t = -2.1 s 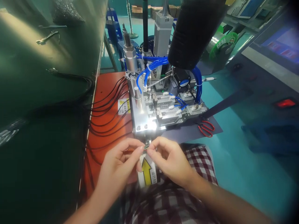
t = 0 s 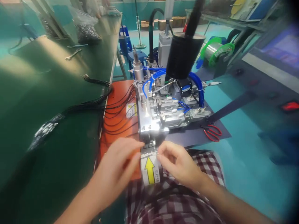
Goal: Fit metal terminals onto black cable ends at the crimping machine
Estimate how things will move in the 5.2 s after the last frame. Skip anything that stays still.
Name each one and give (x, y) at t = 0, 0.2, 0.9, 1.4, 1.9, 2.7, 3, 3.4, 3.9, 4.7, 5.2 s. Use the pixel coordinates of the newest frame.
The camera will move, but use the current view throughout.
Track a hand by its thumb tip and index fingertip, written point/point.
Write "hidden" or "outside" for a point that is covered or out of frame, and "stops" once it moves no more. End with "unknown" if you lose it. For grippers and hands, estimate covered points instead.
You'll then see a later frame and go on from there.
left hand: (134, 154)/(138, 148) (160, 153)/(157, 156) (152, 146)/(146, 153) (151, 149)/(147, 151) (152, 156)/(148, 160) (151, 148)/(147, 153) (151, 148)/(146, 155) stops
right hand: (158, 156)/(161, 161) (158, 153)/(162, 158) (151, 148)/(152, 151) (150, 151)/(153, 153) (151, 152)/(153, 156) (152, 149)/(153, 154) (152, 147)/(152, 151) (153, 147)/(153, 152) (151, 145)/(155, 153) stops

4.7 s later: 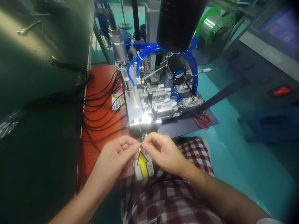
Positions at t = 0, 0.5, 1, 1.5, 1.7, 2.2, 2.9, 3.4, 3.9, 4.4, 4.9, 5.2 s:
black cable with stripped colored wire ends: (127, 148) (127, 148) (105, 149) (107, 147) stops
left hand: (143, 143)/(138, 152) (144, 144)/(139, 152) (139, 141)/(143, 140) (136, 141)/(144, 138) (136, 142)/(143, 138) (136, 143)/(143, 138) (136, 143)/(143, 137) (136, 143)/(143, 137) (137, 142)/(144, 137) stops
right hand: (144, 144)/(145, 149) (143, 143)/(146, 150) (148, 132)/(152, 138) (150, 132)/(153, 138) (150, 133)/(153, 138) (150, 133)/(153, 138) (149, 134)/(152, 138) (149, 135)/(152, 138) (149, 133)/(151, 138) (149, 137)/(152, 138) (151, 136)/(153, 139) (151, 137)/(153, 139)

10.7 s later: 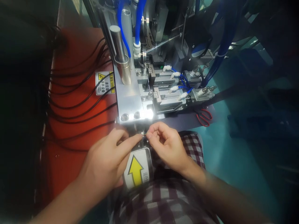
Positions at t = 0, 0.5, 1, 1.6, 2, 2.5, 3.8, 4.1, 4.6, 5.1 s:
black cable with stripped colored wire ends: (85, 151) (86, 150) (86, 151) (84, 151) (85, 151) (85, 151) (72, 153) (67, 157) (97, 149) (99, 149)
left hand: (128, 146)/(139, 136) (128, 146)/(139, 137) (129, 144)/(138, 137) (128, 144)/(139, 136) (129, 145)/(138, 137) (129, 146)/(138, 137) (118, 144)/(132, 138) (120, 144)/(131, 139) (92, 152)/(99, 151) (88, 162)/(100, 152)
right hand: (148, 134)/(150, 138) (149, 133)/(151, 138) (146, 133)/(148, 137) (145, 132)/(146, 135) (146, 133)/(148, 137) (147, 129)/(150, 140) (147, 129)/(150, 139) (150, 129)/(150, 140) (165, 136)/(164, 146) (166, 149)/(168, 157)

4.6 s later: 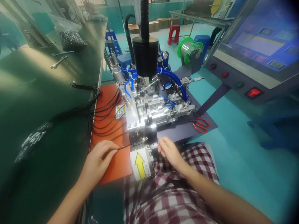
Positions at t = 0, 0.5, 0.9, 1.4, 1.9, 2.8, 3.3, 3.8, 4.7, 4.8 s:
black cable with stripped colored wire ends: (118, 149) (119, 149) (120, 149) (122, 148) (121, 147) (121, 133) (123, 133) (123, 133) (111, 140) (111, 140)
left hand: (115, 149)/(118, 150) (113, 155)/(119, 152) (117, 150)/(119, 151) (112, 152)/(121, 149) (114, 150)/(121, 149) (120, 140)/(120, 134) (125, 141)/(123, 134) (125, 142)/(123, 134) (86, 170)/(89, 179) (86, 168)/(90, 176)
right hand: (158, 139)/(160, 148) (163, 151)/(167, 159) (161, 152)/(165, 158) (145, 135)/(148, 142) (156, 136)/(158, 144) (159, 162)/(165, 169) (161, 169)/(167, 172) (170, 169)/(176, 175) (168, 153)/(175, 160) (167, 152)/(174, 159)

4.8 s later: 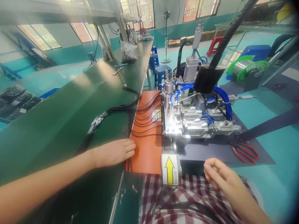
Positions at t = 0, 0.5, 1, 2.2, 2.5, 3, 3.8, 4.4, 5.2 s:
black cable with stripped colored wire ends: (130, 151) (151, 142) (160, 150) (166, 147) (163, 148) (162, 146) (163, 145) (165, 147) (168, 149)
left hand: (129, 151)/(130, 159) (142, 145)/(149, 144) (165, 159)/(165, 162) (167, 148)/(169, 152) (171, 150)/(171, 149) (171, 146)/(169, 148) (171, 148)/(169, 147) (170, 148)/(171, 149) (170, 150)/(174, 151)
right hand: (203, 165)/(209, 175) (182, 150)/(179, 149) (183, 148)/(182, 152) (172, 148)/(175, 151) (174, 146)/(174, 150) (174, 147)/(174, 152) (178, 147)/(177, 150) (180, 145)/(178, 147) (183, 149)/(182, 153)

